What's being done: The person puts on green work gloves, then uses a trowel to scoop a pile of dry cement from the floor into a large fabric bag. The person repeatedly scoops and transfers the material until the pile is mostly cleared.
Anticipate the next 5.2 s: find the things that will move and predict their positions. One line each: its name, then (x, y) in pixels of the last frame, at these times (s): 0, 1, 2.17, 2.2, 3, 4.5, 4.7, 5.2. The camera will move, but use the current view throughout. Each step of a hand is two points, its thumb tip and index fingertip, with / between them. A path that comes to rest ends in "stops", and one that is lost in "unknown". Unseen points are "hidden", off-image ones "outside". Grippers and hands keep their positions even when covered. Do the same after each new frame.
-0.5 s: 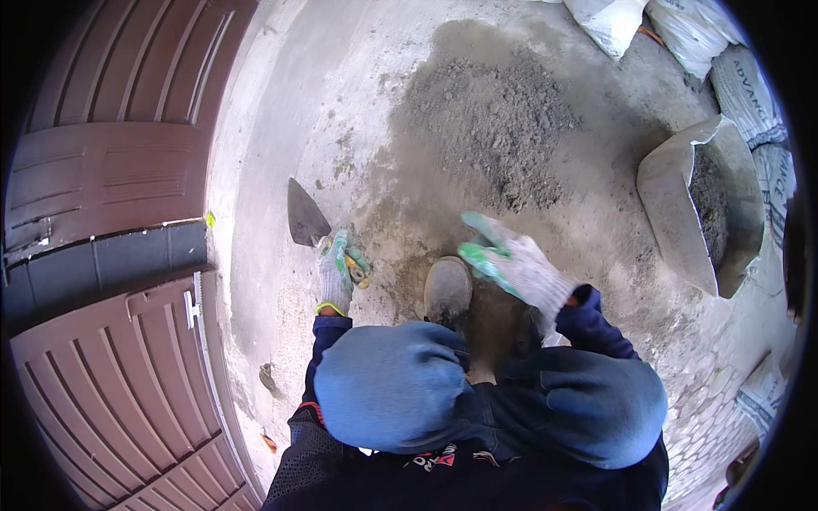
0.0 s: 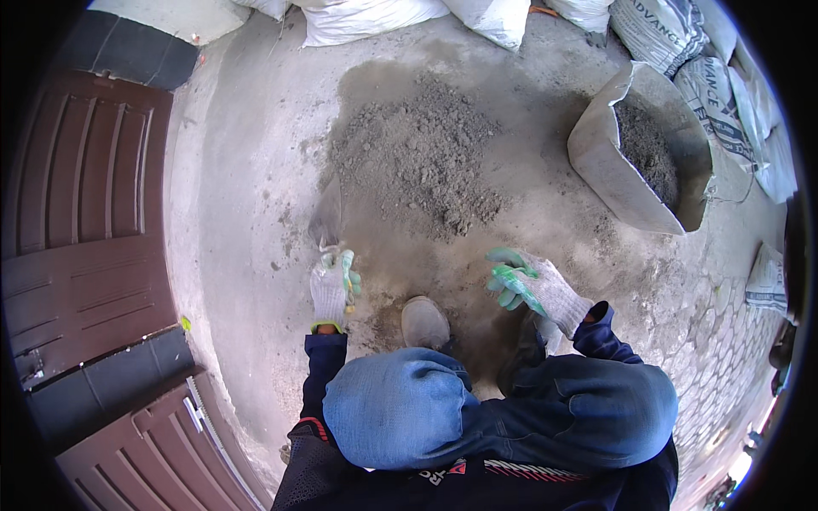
metal trowel with yellow handle: (329, 227) (313, 175) (505, 82) (500, 78) (546, 139) (673, 153) (699, 126) (511, 91)
left hand: (343, 250)/(344, 259) (333, 189)/(331, 204) (379, 186)/(387, 175) (363, 184)/(371, 174) (377, 156)/(354, 141) (335, 157)/(324, 142) (327, 172)/(319, 159) (355, 188)/(343, 176)
right hand: (500, 270)/(492, 258) (510, 262)/(498, 260) (519, 125)/(529, 116) (513, 118)/(523, 107) (563, 182)/(566, 170) (679, 201)/(690, 176) (673, 198)/(693, 179) (525, 141)/(531, 124)

